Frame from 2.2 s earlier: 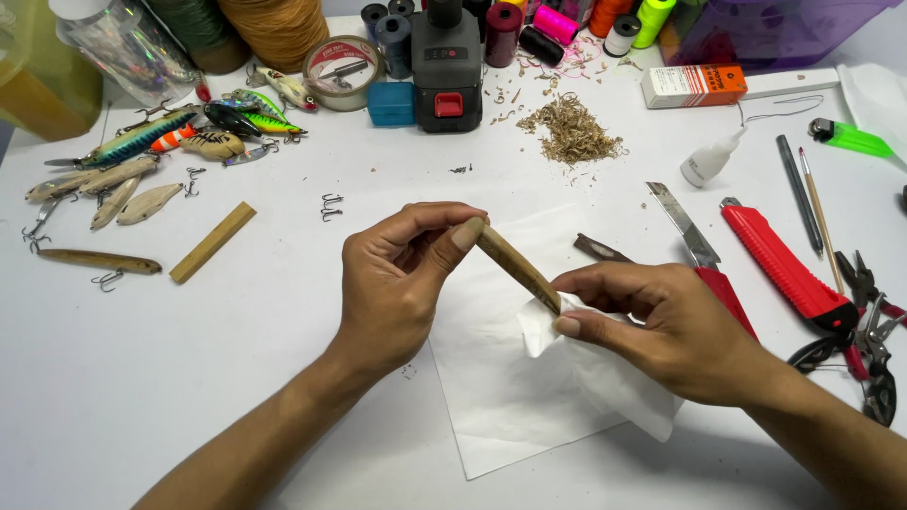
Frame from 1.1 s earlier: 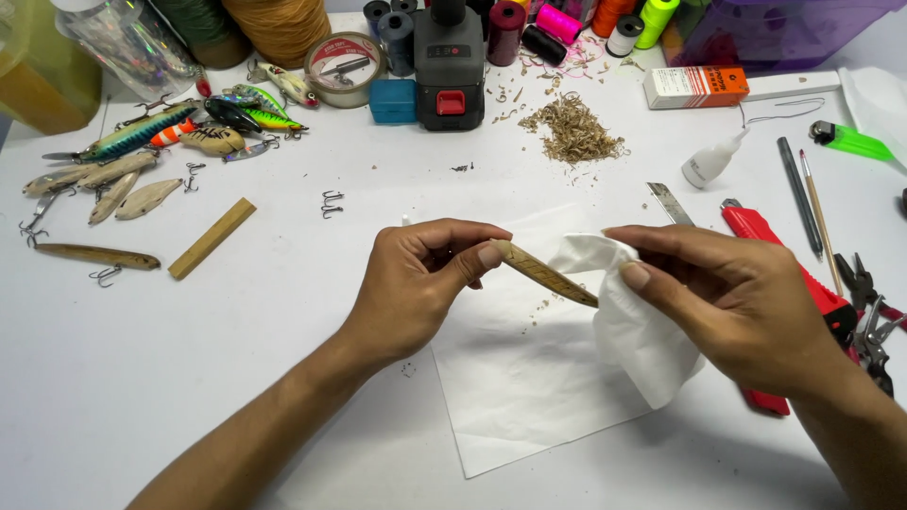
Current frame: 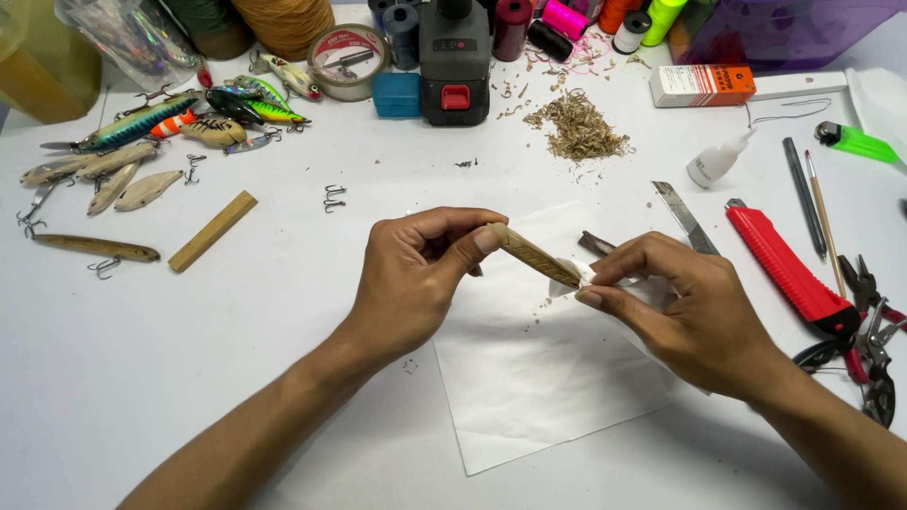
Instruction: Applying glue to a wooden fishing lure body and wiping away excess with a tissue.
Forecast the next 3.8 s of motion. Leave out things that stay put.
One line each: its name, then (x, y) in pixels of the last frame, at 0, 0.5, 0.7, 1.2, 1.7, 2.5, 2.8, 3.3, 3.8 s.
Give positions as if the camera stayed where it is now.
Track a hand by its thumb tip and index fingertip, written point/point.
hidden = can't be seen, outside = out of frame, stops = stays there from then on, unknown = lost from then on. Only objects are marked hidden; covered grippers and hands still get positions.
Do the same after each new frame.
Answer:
carved wooden lure body: (537, 258) (532, 259) (529, 260) (517, 275) (524, 270) (529, 248) (507, 247) (528, 245) (532, 242)
crumpled white tissue: (609, 286) (727, 333) (750, 324) (792, 311) (571, 356) (492, 386) (584, 416) (724, 315) (724, 315)
left hand: (498, 232)/(505, 221) (482, 219)/(493, 221) (481, 216)/(490, 227) (487, 221)/(490, 236) (514, 193)/(505, 225) (523, 180)/(528, 205) (496, 168)/(509, 194) (507, 161)/(516, 196) (513, 170)/(525, 196)
right hand: (585, 300)/(598, 287) (691, 286)/(696, 283) (730, 284)/(729, 259) (787, 250)/(798, 231) (609, 327)/(596, 277) (539, 323)/(514, 291) (598, 341)/(579, 335) (678, 275)/(676, 243) (551, 316)/(562, 335)

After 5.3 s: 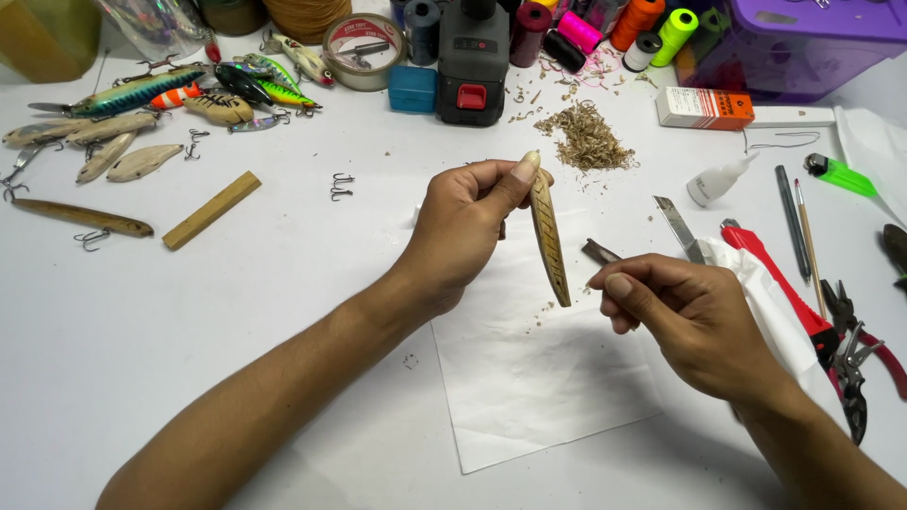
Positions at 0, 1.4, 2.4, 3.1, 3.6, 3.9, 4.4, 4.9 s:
carved wooden lure body: (547, 238) (580, 265) (582, 286) (572, 285) (522, 269) (499, 266) (497, 275) (508, 276)
small white glue bottle: (716, 183) (716, 183) (716, 183) (716, 183) (716, 183) (710, 183) (705, 214) (617, 303)
left hand: (534, 159)/(545, 196) (586, 221)/(566, 259) (527, 293)/(527, 278) (520, 290)/(516, 276) (472, 281)/(467, 267) (452, 281)/(447, 266) (452, 287)/(447, 275) (463, 289)/(455, 283)
right hand: (614, 281)/(594, 287) (644, 241)/(628, 244) (647, 290)/(626, 275) (635, 290)/(617, 275) (769, 191)/(778, 194) (711, 177)/(736, 171) (711, 188)/(700, 207) (602, 304)/(596, 326)

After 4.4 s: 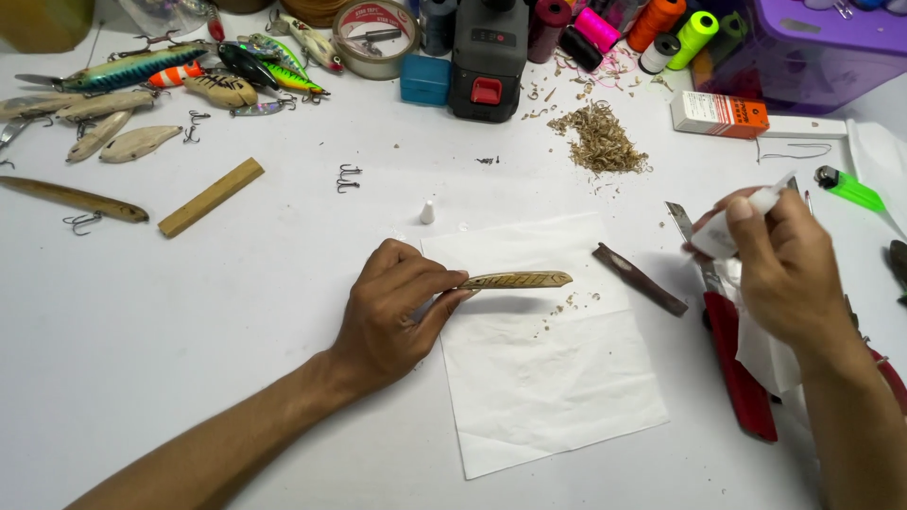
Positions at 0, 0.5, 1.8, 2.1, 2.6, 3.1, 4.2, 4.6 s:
carved wooden lure body: (514, 280) (527, 282) (531, 295) (530, 293) (532, 296) (532, 291) stops
small white glue bottle: (733, 227) (638, 315) (632, 318) (636, 317) (631, 319) (640, 318) stops
left hand: (467, 291)/(462, 279) (479, 293)/(471, 287) (486, 307)/(478, 301) stops
right hand: (735, 199)/(721, 218) (619, 314)/(610, 335) (607, 318)/(600, 314) (607, 315)/(602, 317) (602, 320)/(596, 313) (611, 317)/(607, 315) stops

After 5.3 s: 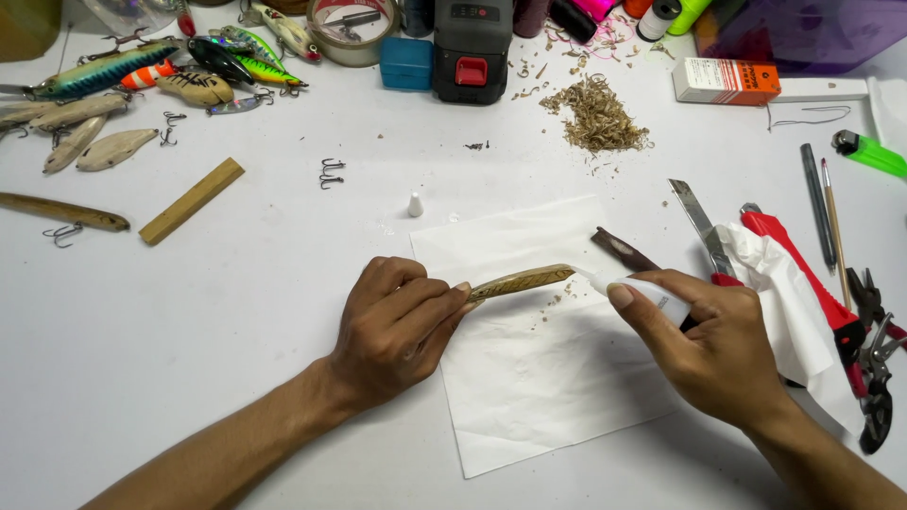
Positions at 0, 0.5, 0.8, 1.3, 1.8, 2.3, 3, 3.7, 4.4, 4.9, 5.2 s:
small white glue bottle: (649, 300) (642, 302) (648, 301) (634, 316) (653, 301) (652, 302) (657, 303) (658, 302) (658, 304) (676, 298) (668, 304)
left hand: (469, 298)/(464, 295) (469, 295)/(466, 295) (466, 296)/(464, 299) (465, 308)/(472, 304) (455, 310)/(471, 305) (458, 310)/(471, 305) (458, 310)/(471, 308) (462, 314)/(472, 313) (463, 307)/(467, 307) (465, 296)/(460, 296) (470, 303)/(464, 294)
right hand: (620, 297)/(617, 296) (610, 301)/(606, 299) (615, 300)/(615, 293) (601, 318)/(600, 309) (622, 300)/(623, 295) (621, 301)/(619, 297) (627, 301)/(627, 299) (626, 298)/(626, 296) (626, 302)/(626, 298) (650, 290)/(640, 284) (641, 298)/(634, 289)

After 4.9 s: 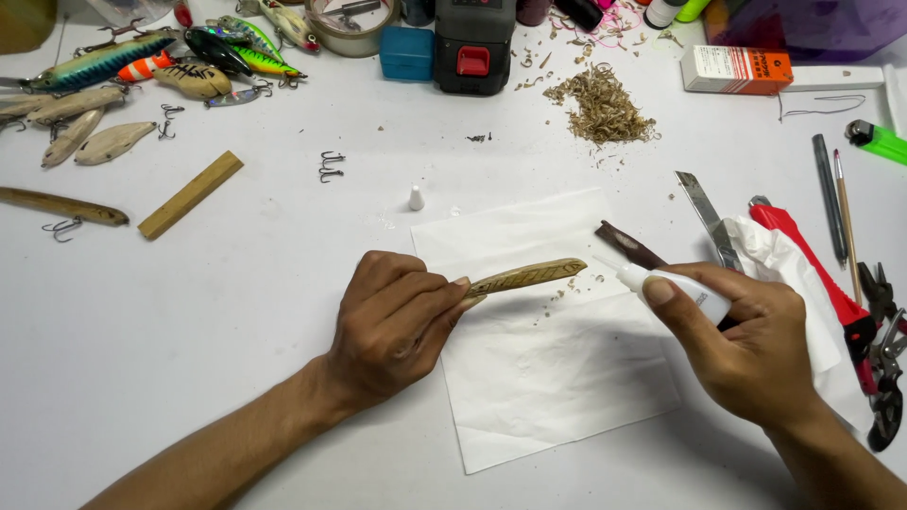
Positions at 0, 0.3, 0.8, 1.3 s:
small white glue bottle: (683, 295) (675, 301) (646, 312) (640, 311)
right hand: (656, 286)/(646, 279) (647, 295)/(639, 285) (614, 311)/(619, 301) (609, 311)/(615, 298)

